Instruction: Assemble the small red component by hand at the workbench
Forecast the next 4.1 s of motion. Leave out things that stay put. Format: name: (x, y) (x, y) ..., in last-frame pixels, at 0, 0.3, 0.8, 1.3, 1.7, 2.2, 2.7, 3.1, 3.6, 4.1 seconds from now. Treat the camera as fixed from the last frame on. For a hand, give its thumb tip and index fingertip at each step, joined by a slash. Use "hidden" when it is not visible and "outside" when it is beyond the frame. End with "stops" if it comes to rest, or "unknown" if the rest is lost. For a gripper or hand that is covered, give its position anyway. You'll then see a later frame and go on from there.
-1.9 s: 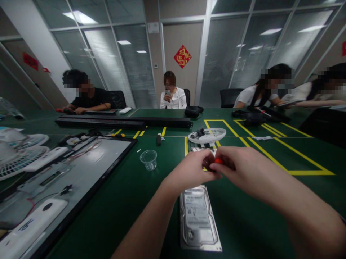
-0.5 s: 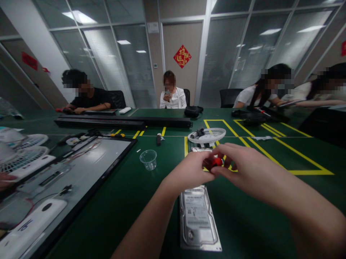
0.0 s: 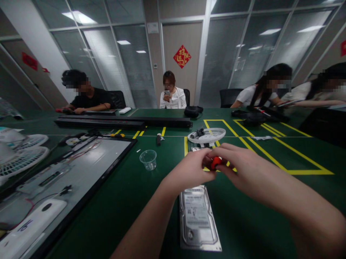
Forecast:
right hand: (220, 163)/(207, 162) (214, 164)/(214, 163) (216, 165)/(210, 162) (220, 162)/(208, 159) (218, 164)/(210, 162) (221, 163)/(208, 161) (220, 162)/(208, 162) (221, 164)/(208, 160) (220, 162)/(209, 163) (218, 163)/(212, 164)

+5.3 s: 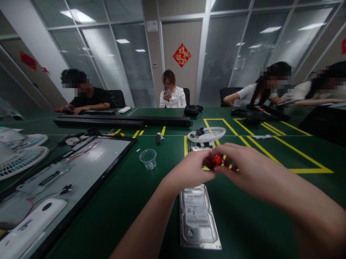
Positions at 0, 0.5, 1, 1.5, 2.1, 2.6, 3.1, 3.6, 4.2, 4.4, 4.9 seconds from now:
left hand: (217, 174)/(222, 164) (218, 173)/(222, 163) (219, 174)/(221, 162) (222, 176)/(221, 163) (224, 175)/(222, 166) (222, 173)/(223, 165) (221, 172)/(224, 164) (219, 173)/(222, 167) (223, 176)/(222, 163) (222, 173)/(224, 164) (220, 172)/(224, 163)

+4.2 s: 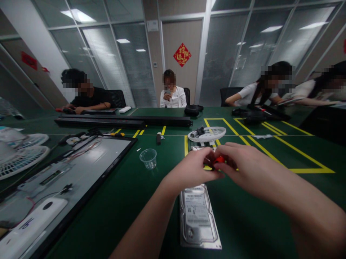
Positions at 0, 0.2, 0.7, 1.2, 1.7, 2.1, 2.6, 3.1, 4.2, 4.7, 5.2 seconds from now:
left hand: (224, 176)/(222, 163) (223, 173)/(224, 164) (221, 172)/(224, 163) (219, 171)/(223, 161) (219, 171)/(223, 160) (221, 170)/(223, 161) (223, 171)/(222, 161) (223, 174)/(223, 162) (222, 173)/(224, 165) stops

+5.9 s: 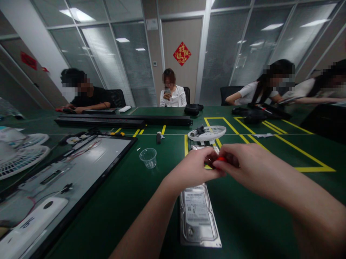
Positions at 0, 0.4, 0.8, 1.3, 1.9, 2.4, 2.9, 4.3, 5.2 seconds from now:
right hand: (218, 161)/(219, 162) (220, 160)/(215, 161) (221, 161)/(211, 161) (221, 161)/(212, 159) (217, 160)/(217, 162) (217, 160)/(219, 162) (218, 161)/(217, 160) stops

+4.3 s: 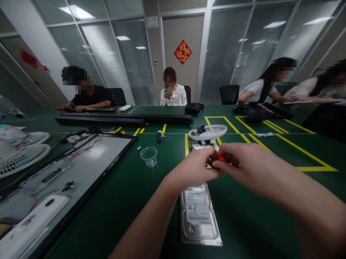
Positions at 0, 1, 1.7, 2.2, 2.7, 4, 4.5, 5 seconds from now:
left hand: (222, 173)/(225, 166) (224, 172)/(225, 163) (224, 174)/(224, 163) (222, 174)/(222, 164) (223, 173)/(221, 165) (219, 168)/(223, 158) (221, 171)/(221, 161) (222, 172)/(220, 164)
right hand: (218, 162)/(217, 161) (220, 162)/(217, 159) (220, 160)/(215, 160) (217, 161)/(217, 162) (216, 160)/(217, 161) (224, 158)/(215, 158) (220, 158)/(217, 159) (217, 160)/(219, 160)

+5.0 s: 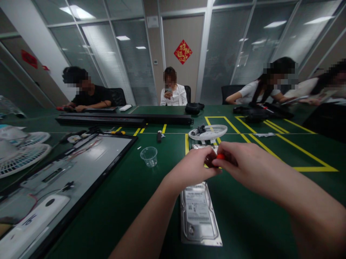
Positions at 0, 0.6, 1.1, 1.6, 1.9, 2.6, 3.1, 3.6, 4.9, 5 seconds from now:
right hand: (217, 160)/(219, 160) (224, 160)/(213, 160) (223, 159)/(212, 161) (217, 160)/(216, 160) (223, 158)/(212, 158) (218, 162)/(215, 159) stops

